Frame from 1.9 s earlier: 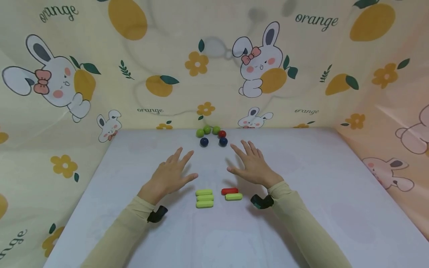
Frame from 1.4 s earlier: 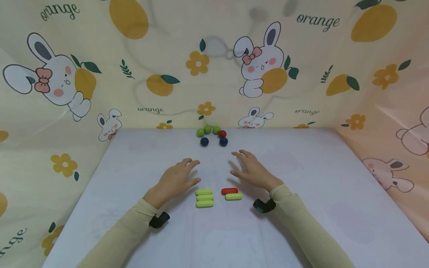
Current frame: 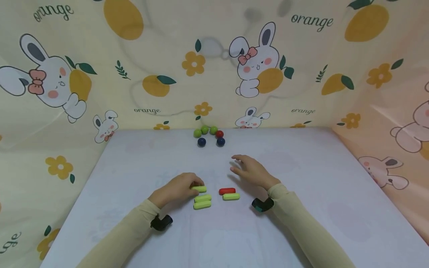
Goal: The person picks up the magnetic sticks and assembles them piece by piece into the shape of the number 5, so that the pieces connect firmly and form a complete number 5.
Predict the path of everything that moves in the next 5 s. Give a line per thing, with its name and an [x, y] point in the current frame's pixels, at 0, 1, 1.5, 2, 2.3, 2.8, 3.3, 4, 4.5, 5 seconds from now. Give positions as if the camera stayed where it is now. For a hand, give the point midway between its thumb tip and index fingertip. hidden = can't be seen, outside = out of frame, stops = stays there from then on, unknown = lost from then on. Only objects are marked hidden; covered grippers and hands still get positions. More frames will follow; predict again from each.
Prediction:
lime green magnetic stick: [198, 189] [210, 170] [211, 167] stops
dark blue magnetic ball: [221, 141] [221, 141] [221, 141] [221, 141] [221, 142] [223, 147] [227, 150] [228, 153] [225, 160] [224, 164]
left hand: [206, 189] [216, 171] [217, 166] stops
right hand: [235, 163] [234, 153] [232, 146] [226, 141] [224, 142] [227, 147] [230, 150] [232, 153] [227, 160] [226, 164]

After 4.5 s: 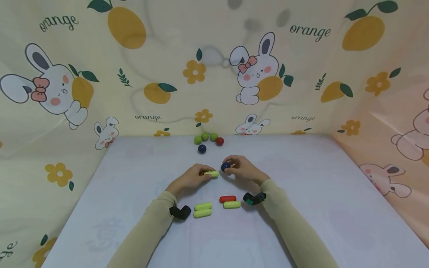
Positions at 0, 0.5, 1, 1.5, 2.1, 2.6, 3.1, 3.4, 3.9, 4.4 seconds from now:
left hand: [218, 173] [218, 174] [218, 173] [218, 174] [218, 174] [217, 172] [208, 167] [206, 162] [203, 154] [207, 147]

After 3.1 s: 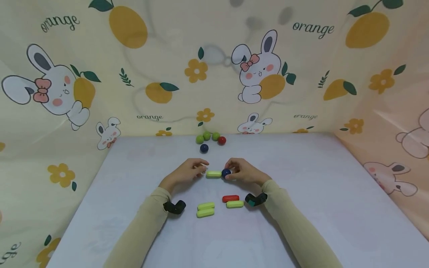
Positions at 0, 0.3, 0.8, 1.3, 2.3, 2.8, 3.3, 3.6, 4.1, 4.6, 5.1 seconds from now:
dark blue magnetic ball: [204, 148] [204, 148] [204, 148] [204, 148] [202, 150] [201, 153] [200, 157] [199, 160] [197, 166] [198, 170] [199, 172]
left hand: [211, 166] [208, 162] [205, 153] [209, 147] [209, 150] [209, 153] [207, 157] [206, 160] [204, 165] [204, 169] [206, 172]

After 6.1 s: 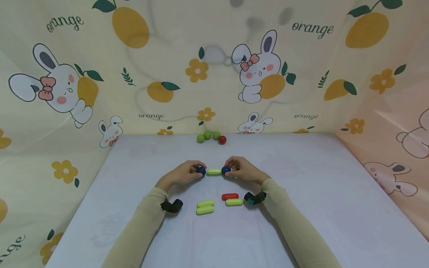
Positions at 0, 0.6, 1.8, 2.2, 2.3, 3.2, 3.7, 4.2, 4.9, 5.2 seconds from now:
lime green magnetic stick: [206, 203] [206, 203] [206, 203] [206, 203] [206, 203] [206, 203] [206, 203] [208, 202] [204, 187] [201, 183]
left hand: [209, 171] [209, 172] [207, 169] [203, 163] [202, 161] [213, 185] [214, 203] [215, 204] [211, 185] [207, 181]

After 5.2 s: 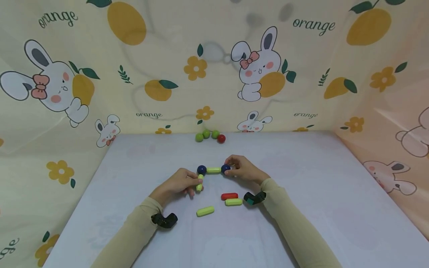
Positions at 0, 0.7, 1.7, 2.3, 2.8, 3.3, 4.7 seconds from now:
right hand: [228, 169] [228, 169] [229, 163] [233, 155] [232, 142] [225, 135] [226, 143]

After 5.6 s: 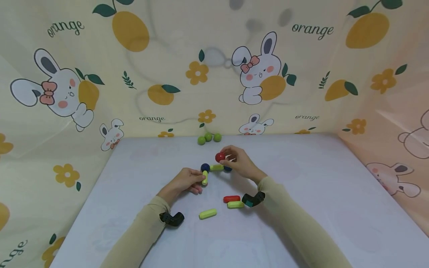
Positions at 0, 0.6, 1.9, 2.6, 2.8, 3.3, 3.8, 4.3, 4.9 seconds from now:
red magnetic ball: [220, 157] [215, 170] [206, 185] [204, 188] [204, 188] [205, 184] [207, 183] [204, 182] [204, 182]
right hand: [224, 157] [219, 170] [209, 186] [208, 187] [208, 187] [210, 184] [211, 182] [212, 178] [224, 181]

